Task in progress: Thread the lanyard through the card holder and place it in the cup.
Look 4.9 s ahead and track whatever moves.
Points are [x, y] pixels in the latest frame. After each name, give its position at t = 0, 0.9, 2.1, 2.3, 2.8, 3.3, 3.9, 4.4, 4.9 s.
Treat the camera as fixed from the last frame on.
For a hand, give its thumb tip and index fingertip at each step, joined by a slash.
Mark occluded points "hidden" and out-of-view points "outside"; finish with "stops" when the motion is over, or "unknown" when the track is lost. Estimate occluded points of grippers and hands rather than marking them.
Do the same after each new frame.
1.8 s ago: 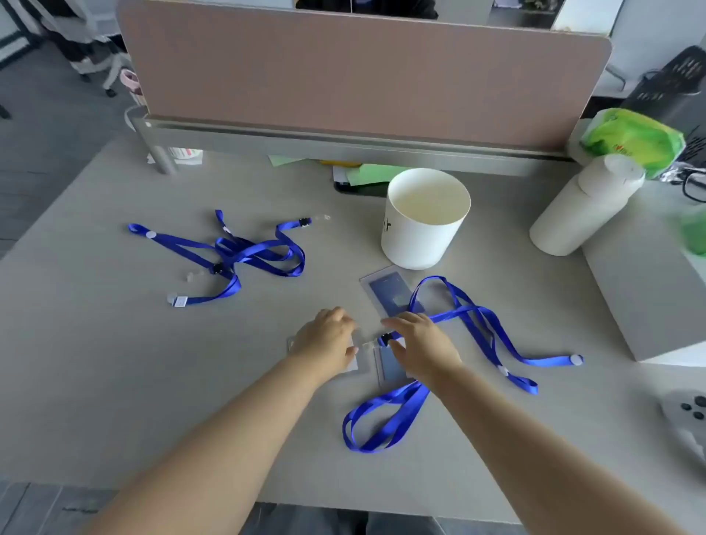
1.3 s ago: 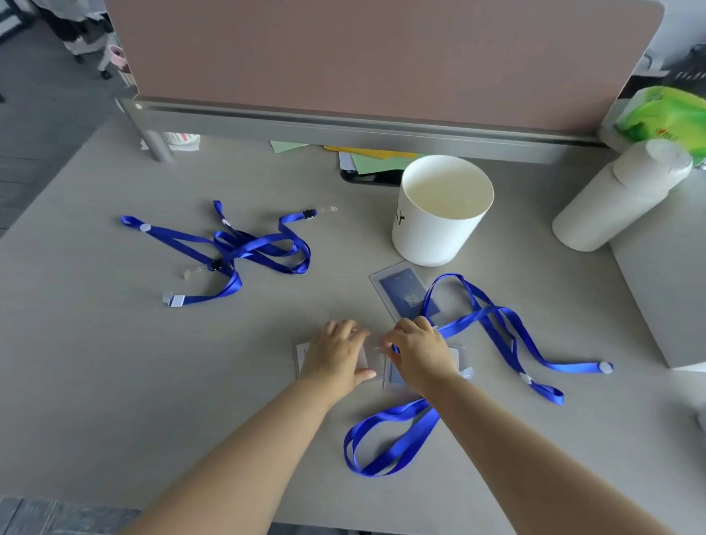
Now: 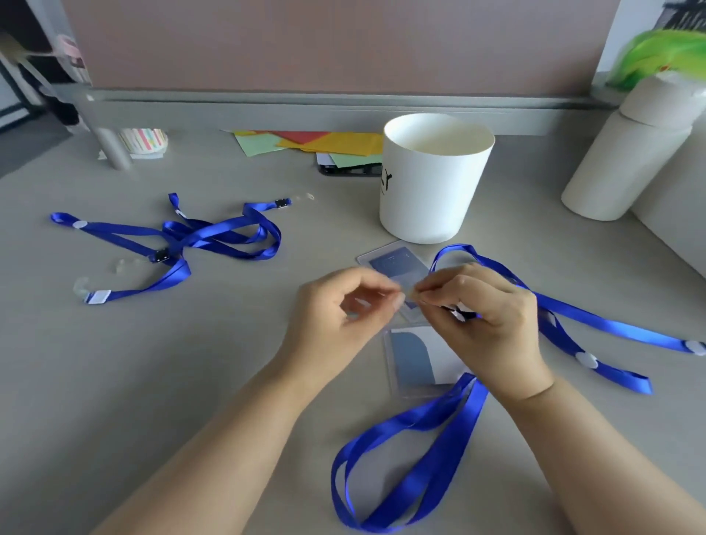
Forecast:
blue lanyard with black clip: [568, 311] [552, 313] [568, 319] [575, 321] [583, 321] [433, 261] [477, 132] [463, 20] [491, 29]
clear card holder with white card: [364, 314] [314, 359] [366, 347] [370, 348] [335, 380] [300, 389] [300, 389] [321, 352] [329, 334]
left hand: [399, 292]/[403, 289] [378, 319]/[394, 328] [371, 286]/[379, 313] [370, 287]/[379, 308] [378, 301]/[373, 285] [464, 332]/[464, 264] [413, 163]/[420, 123] [358, 295]/[338, 294] [350, 274]/[332, 281]
right hand: [421, 285]/[424, 300] [397, 318]/[401, 325] [407, 300]/[418, 310] [406, 302]/[414, 304] [428, 282]/[418, 281] [453, 148]/[470, 157] [456, 161]/[459, 168] [467, 31]/[447, 17] outside/[484, 18]

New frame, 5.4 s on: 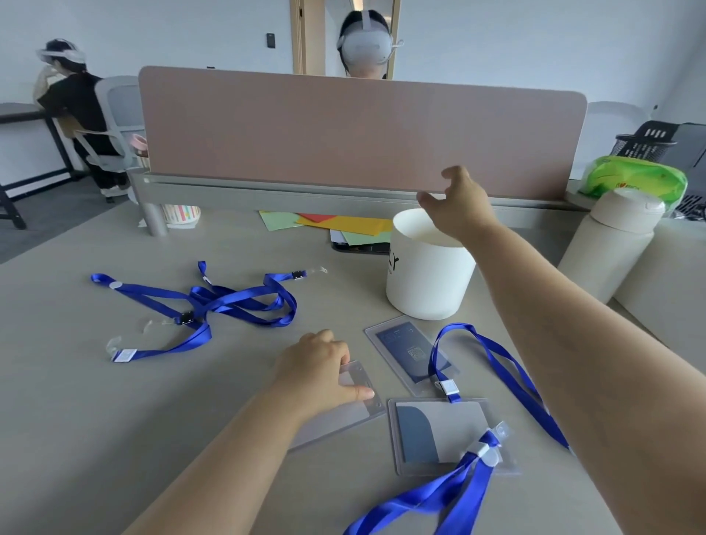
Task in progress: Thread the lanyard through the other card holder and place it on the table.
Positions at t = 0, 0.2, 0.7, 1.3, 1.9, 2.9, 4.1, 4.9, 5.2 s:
clear card holder with white card: [336, 408] [329, 413] [192, 421] outside [33, 448] [356, 424] [365, 425] stops
blue lanyard with white clip: [169, 312] [169, 312] [169, 312] [159, 308] [168, 333] [435, 396] [443, 407] [441, 406] [434, 402]
left hand: [374, 382]/[347, 356] [365, 388]/[330, 357] [247, 375]/[228, 334] [23, 372]/[10, 366] [92, 345]/[82, 338] [390, 352]/[382, 357] [401, 382]/[401, 374] [402, 383]/[401, 378] [404, 375]/[393, 371]
right hand: [420, 190]/[446, 173] [398, 201]/[402, 183] [256, 299]/[248, 303] [112, 362]/[104, 353] [150, 273]/[161, 275] [417, 330]/[397, 322] [410, 370]/[404, 371] [411, 375]/[415, 347] [409, 376]/[415, 338]

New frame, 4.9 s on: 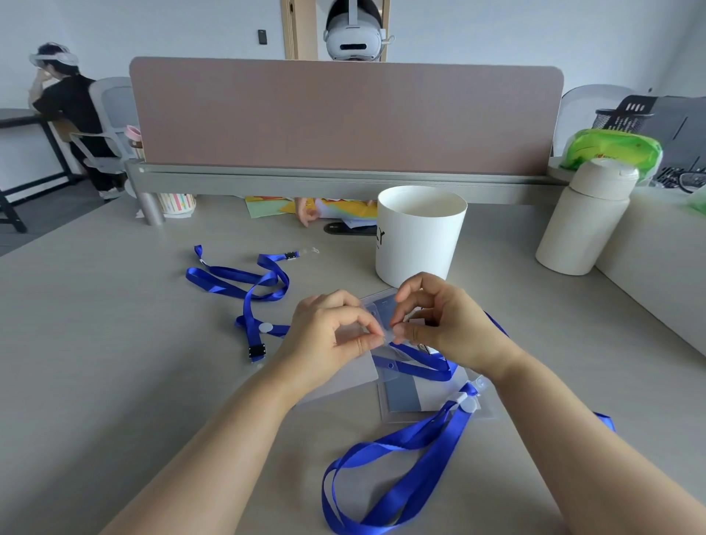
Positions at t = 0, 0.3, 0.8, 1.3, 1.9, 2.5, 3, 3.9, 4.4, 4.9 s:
clear card holder with white card: [344, 366] [345, 363] [344, 358] [342, 358] [342, 352] [332, 355] [291, 276] outside outside outside
blue lanyard with white clip: [425, 364] [413, 359] [397, 357] [384, 357] [384, 358] [392, 359] [349, 387] outside outside outside
left hand: [384, 338]/[383, 334] [382, 326]/[375, 326] [377, 326]/[368, 302] [380, 326]/[368, 314] [378, 326]/[367, 319] [358, 347]/[343, 325] [269, 267]/[271, 251] outside outside outside
right hand: [392, 330]/[394, 302] [389, 330]/[393, 293] [381, 331]/[389, 295] [378, 324]/[395, 298] [376, 329]/[392, 299] [386, 313]/[392, 300] [389, 253]/[382, 255] outside outside [3, 219]/outside

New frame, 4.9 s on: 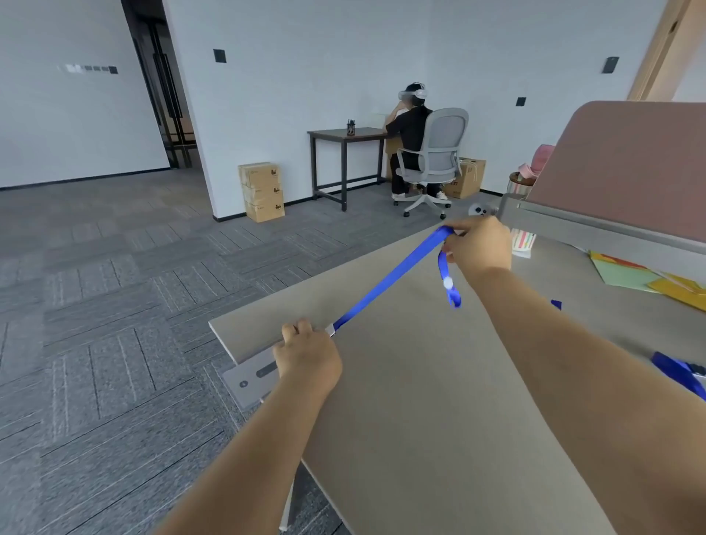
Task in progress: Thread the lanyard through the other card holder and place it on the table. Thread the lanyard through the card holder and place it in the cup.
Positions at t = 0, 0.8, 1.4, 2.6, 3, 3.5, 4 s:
clear card holder with white card: [256, 375] [247, 380] [287, 362] hidden hidden hidden hidden
blue lanyard with white clip: [410, 263] [415, 297] [435, 283] outside stops
left hand: [317, 348]/[314, 334] [324, 335]/[331, 331] [365, 316]/[371, 315] outside outside outside outside
right hand: [462, 240]/[441, 231] [383, 323]/[374, 308] [419, 299]/[419, 283] outside outside outside outside

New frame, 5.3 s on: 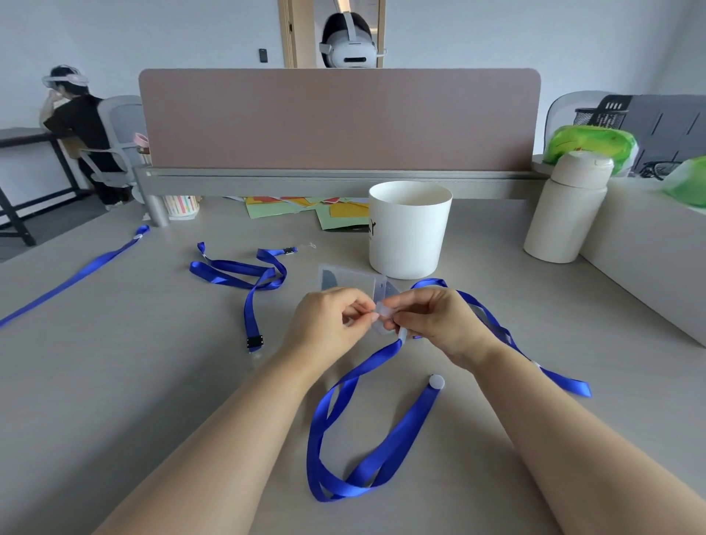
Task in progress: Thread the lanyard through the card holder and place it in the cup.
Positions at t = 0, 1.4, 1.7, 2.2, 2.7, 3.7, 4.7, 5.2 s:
clear card holder with blue and white card: [353, 293] [378, 305] [372, 295] [375, 289] [373, 284] [364, 290] [351, 307] [309, 345]
blue lanyard with white clip: [364, 430] [377, 428] [376, 426] [376, 427] [375, 428] [384, 429] [393, 402] [386, 374]
left hand: [372, 315]/[373, 306] [395, 317]/[388, 306] [386, 304]/[384, 287] [382, 302]/[381, 286] [372, 292]/[367, 306] [360, 295]/[361, 308] [372, 301]/[355, 292] [395, 302]/[385, 280]
right hand: [392, 318]/[379, 309] [399, 297]/[395, 286] [388, 302]/[384, 296] [387, 306]/[396, 288] [382, 304]/[397, 288] [387, 301]/[397, 292] [402, 288]/[402, 290] [440, 243]/[432, 251]

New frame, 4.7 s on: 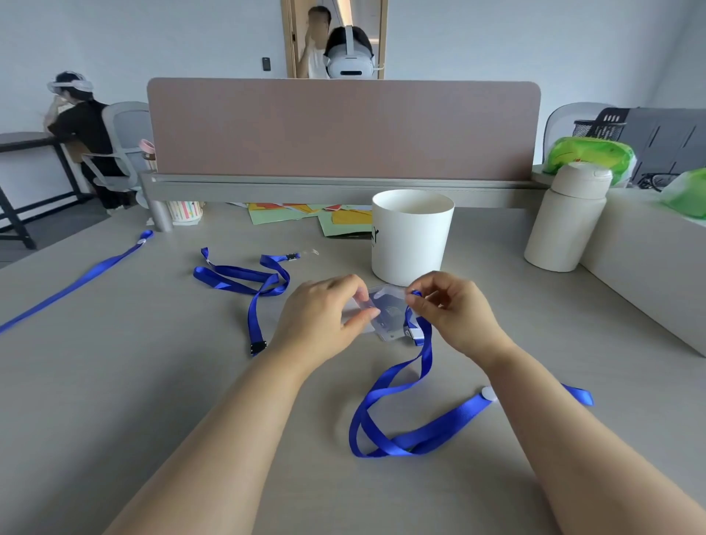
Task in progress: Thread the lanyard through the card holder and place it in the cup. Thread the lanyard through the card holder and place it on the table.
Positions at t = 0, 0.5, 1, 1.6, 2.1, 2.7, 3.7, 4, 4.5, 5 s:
clear card holder with blue and white card: [355, 314] [314, 352] [345, 355] [324, 347] [343, 327] [323, 308] [260, 289] [203, 323] [187, 340] [225, 328]
blue lanyard with white clip: [403, 408] [391, 381] [393, 321] [382, 317] [412, 225] [414, 161] hidden hidden hidden hidden
blue lanyard with black clip: [254, 297] [254, 297] [254, 297] [254, 297] [254, 297] [254, 297] [254, 297] [254, 297] [254, 286] [274, 278]
left hand: [376, 308]/[360, 300] [399, 309]/[389, 288] [373, 295]/[381, 311] [360, 270]/[365, 298] [352, 242]/[348, 280] [314, 232]/[327, 258] [239, 203]/[255, 239] [187, 233]/[201, 269] [182, 257]/[190, 288] [231, 260]/[224, 284]
right hand: [406, 296]/[406, 298] [444, 252]/[436, 260] [464, 245]/[463, 254] [379, 335]/[387, 333] [415, 240]/[415, 247] [427, 170]/[417, 166] [324, 237]/[313, 236] [269, 330]/[242, 329] [237, 347]/[219, 340] [277, 281]/[274, 291]

